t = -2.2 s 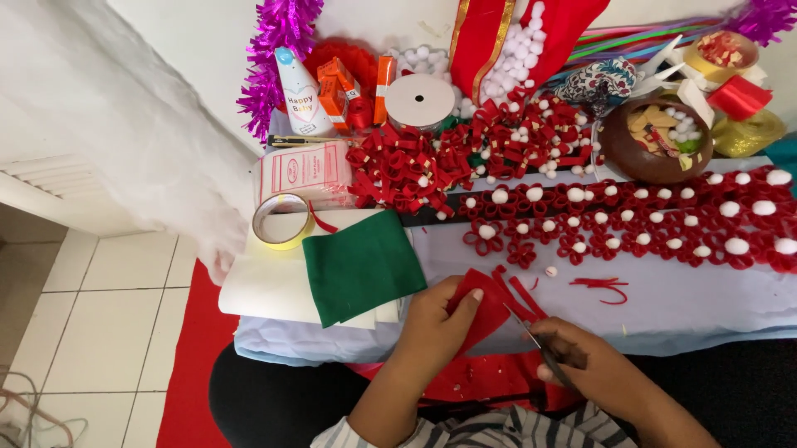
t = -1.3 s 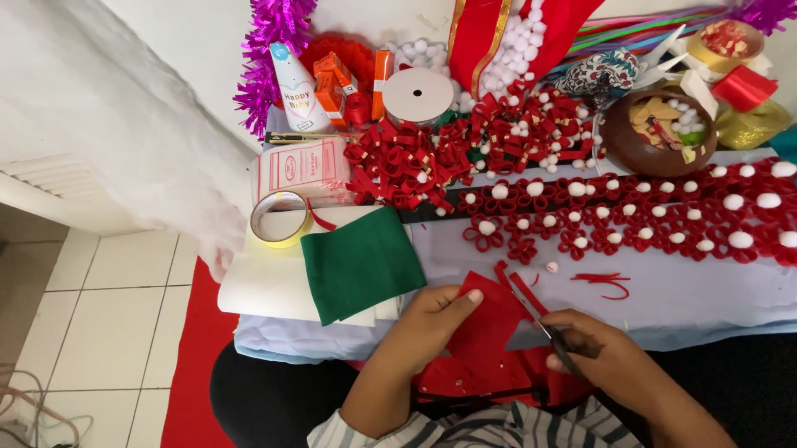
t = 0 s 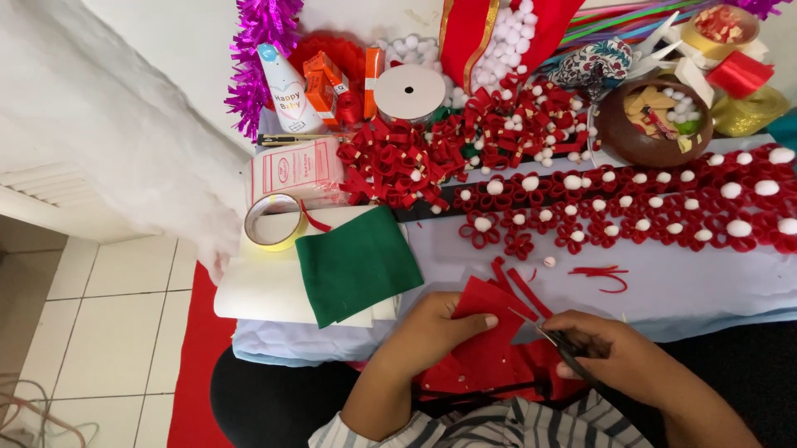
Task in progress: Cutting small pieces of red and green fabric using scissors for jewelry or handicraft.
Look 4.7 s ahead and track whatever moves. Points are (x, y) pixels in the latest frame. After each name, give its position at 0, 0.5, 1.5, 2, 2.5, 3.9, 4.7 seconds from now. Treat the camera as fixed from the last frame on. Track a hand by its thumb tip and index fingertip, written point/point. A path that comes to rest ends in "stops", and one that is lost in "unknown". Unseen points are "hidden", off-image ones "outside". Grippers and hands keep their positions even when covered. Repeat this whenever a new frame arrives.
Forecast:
black-handled scissors: (557, 345) (556, 344) (541, 338) (543, 338) (531, 334) (571, 311) (581, 311)
red felt piece: (487, 320) (487, 320) (493, 327) (496, 328) (493, 338) (507, 344) (519, 296)
left hand: (495, 316)/(496, 327) (495, 316)/(497, 323) (498, 326)/(506, 329) (491, 306)/(497, 328) (494, 315)/(486, 342) (503, 308)/(515, 327) (512, 314)/(517, 294)
right hand: (555, 365)/(536, 333) (555, 364)/(537, 338) (540, 363)/(528, 337) (541, 367)/(531, 338) (526, 358)/(514, 331) (539, 332)/(554, 289) (548, 319)/(588, 281)

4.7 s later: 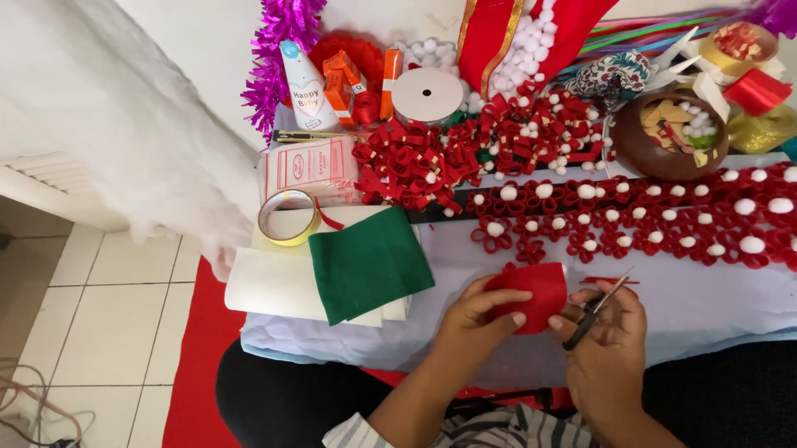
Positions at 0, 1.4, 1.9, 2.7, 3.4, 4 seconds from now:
black-handled scissors: (590, 316) (532, 336) (533, 335) (530, 334) (530, 333) (537, 325)
red felt piece: (529, 297) (489, 271) (489, 271) (484, 269) (484, 268) (502, 279)
left hand: (521, 316)/(527, 295) (480, 293)/(469, 245) (478, 293)/(468, 245) (477, 293)/(464, 243) (477, 293)/(463, 242) (491, 303)/(486, 255)
right hand: (556, 322)/(598, 286) (516, 347)/(514, 328) (517, 346)/(515, 330) (515, 343)/(514, 326) (514, 346)/(514, 323) (524, 338)/(528, 318)

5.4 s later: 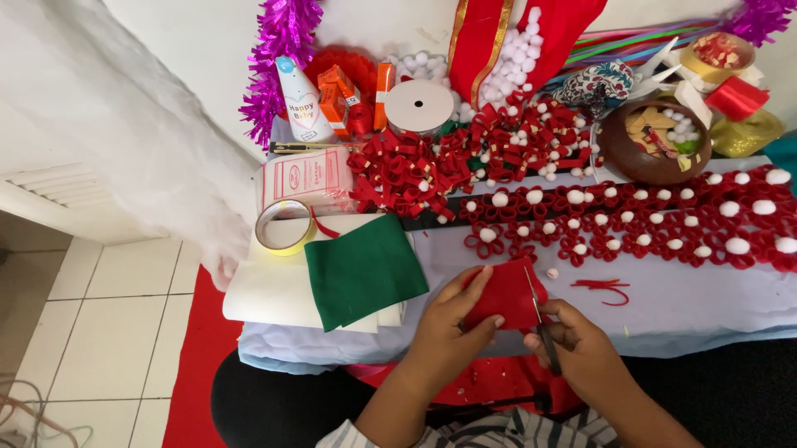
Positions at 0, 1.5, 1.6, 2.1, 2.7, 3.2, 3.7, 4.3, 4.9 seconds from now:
black-handled scissors: (543, 326) (548, 322) (548, 322) (544, 328) (522, 344) (522, 343) (522, 340) (519, 340) (525, 337)
red felt piece: (507, 295) (514, 301) (513, 301) (481, 285) (473, 278) (475, 277) (475, 277) (473, 277) (482, 283)
left hand: (497, 320)/(493, 267) (504, 327)/(504, 274) (503, 326)/(503, 274) (478, 303)/(467, 261) (477, 298)/(458, 257) (479, 299)/(457, 257) (480, 299)/(458, 257) (480, 299)/(457, 256) (485, 305)/(468, 262)
right hand: (527, 334)/(528, 320) (532, 329)/(525, 300) (533, 328)/(525, 299) (528, 336)/(524, 324) (508, 354)/(504, 340) (508, 351)/(505, 337) (509, 350)/(505, 336) (507, 355)/(505, 336) (509, 346)/(505, 331)

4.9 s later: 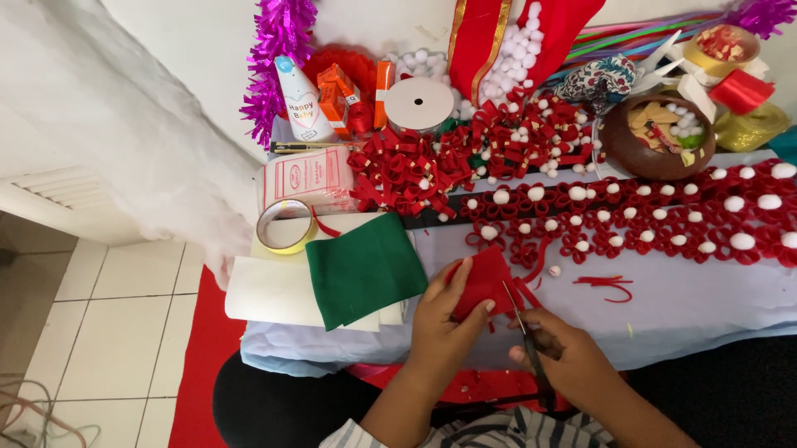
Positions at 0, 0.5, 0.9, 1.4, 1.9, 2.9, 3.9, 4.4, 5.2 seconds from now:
red felt piece: (483, 283) (495, 287) (493, 287) (504, 302) (503, 302) (473, 280) (474, 281) (483, 288) (489, 290)
left hand: (486, 305)/(469, 261) (495, 309)/(479, 265) (495, 310)/(479, 265) (509, 324)/(497, 274) (509, 324)/(498, 274) (485, 300)/(458, 255) (486, 300)/(459, 255) (495, 308)/(471, 262) (503, 313)/(480, 264)

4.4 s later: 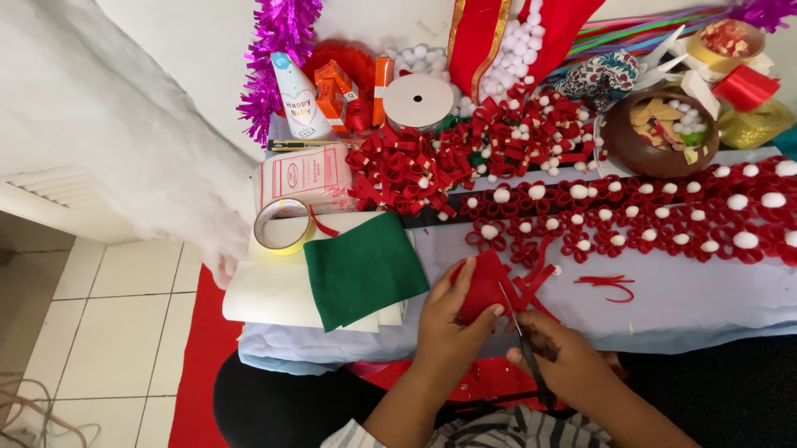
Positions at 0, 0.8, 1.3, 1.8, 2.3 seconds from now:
black-handled scissors: (523, 340) (526, 333) (536, 329) stops
red felt piece: (484, 286) (490, 289) (505, 303) stops
left hand: (496, 307)/(471, 260) (504, 312)/(481, 262) (519, 327)/(503, 272) stops
right hand: (509, 348)/(505, 326) (511, 347)/(511, 323) (521, 337)/(521, 323) stops

